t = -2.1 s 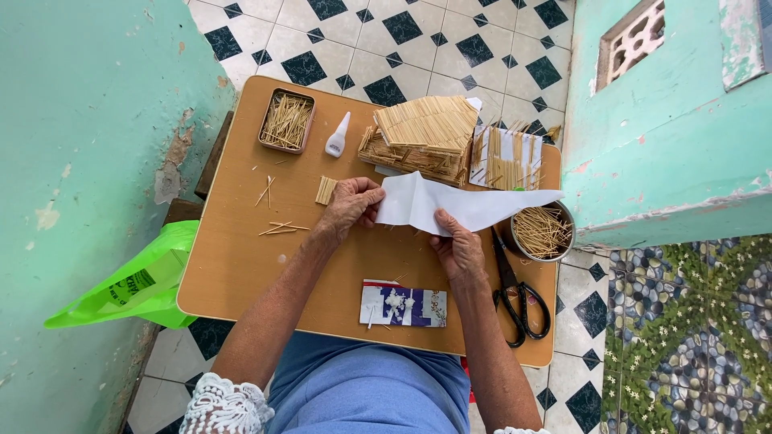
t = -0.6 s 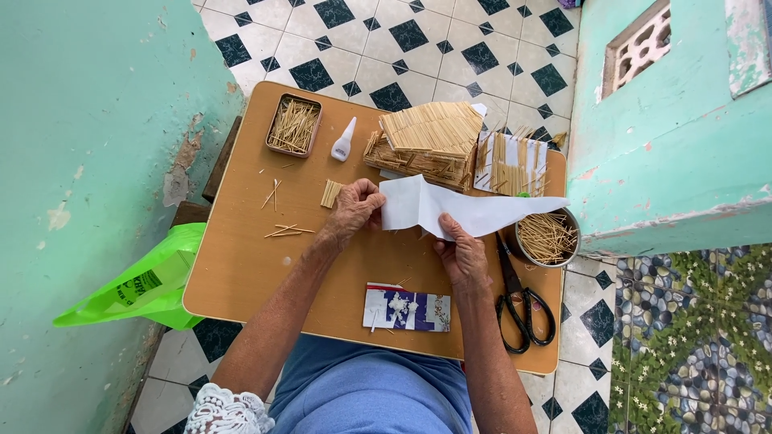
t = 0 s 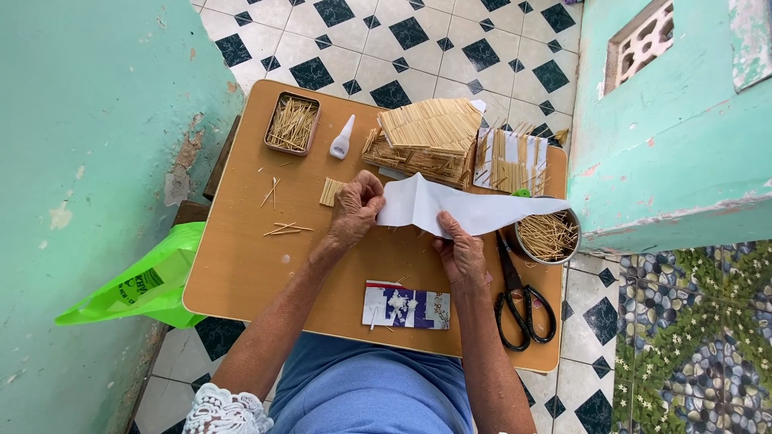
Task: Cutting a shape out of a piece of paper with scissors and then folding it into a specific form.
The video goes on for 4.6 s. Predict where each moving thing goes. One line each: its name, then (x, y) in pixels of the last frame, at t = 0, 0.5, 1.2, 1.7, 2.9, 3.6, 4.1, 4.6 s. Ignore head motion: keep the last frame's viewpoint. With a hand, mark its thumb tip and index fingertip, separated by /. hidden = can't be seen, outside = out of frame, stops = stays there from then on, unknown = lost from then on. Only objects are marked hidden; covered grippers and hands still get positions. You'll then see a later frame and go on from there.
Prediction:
left hand: (382, 194)/(380, 190) (391, 211)/(390, 200) (391, 207)/(398, 201) (390, 199)/(394, 196) (385, 200)/(388, 194) (388, 205)/(390, 200) stops
right hand: (447, 221)/(443, 211) (443, 218)/(443, 211) (440, 207)/(459, 203) (449, 209)/(468, 203) (450, 219)/(449, 210) (451, 220)/(448, 210) (442, 216)/(448, 216) (441, 215)/(449, 215)

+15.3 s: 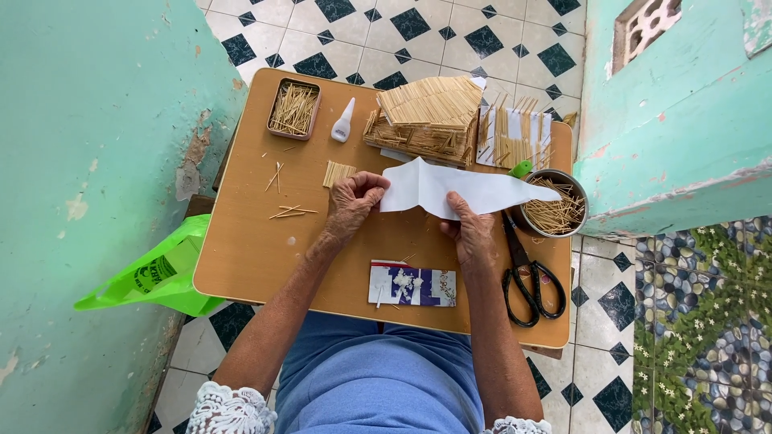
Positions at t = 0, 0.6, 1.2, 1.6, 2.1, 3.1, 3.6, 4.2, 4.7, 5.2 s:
long tapered white paper: (458, 190) (460, 191) (465, 190) (486, 187) (478, 195) (514, 226) (471, 201) (517, 213) (476, 240) (472, 270)
left hand: (385, 186)/(388, 183) (386, 190)/(391, 185) (394, 188)/(398, 181) (411, 188)/(424, 189) (429, 203)/(430, 203) (455, 216)/(451, 214) (431, 193)/(431, 171) (464, 212)/(467, 181) (466, 236)/(471, 221) (470, 234)/(471, 244)
right hand: (447, 189)/(452, 199) (446, 190)/(453, 200) (458, 191)/(471, 187) (458, 185)/(477, 180) (455, 177)/(477, 165) (467, 219)/(473, 212) (529, 249)/(544, 191) (542, 221)/(547, 217) (516, 220)/(497, 202) (498, 213)/(493, 216)

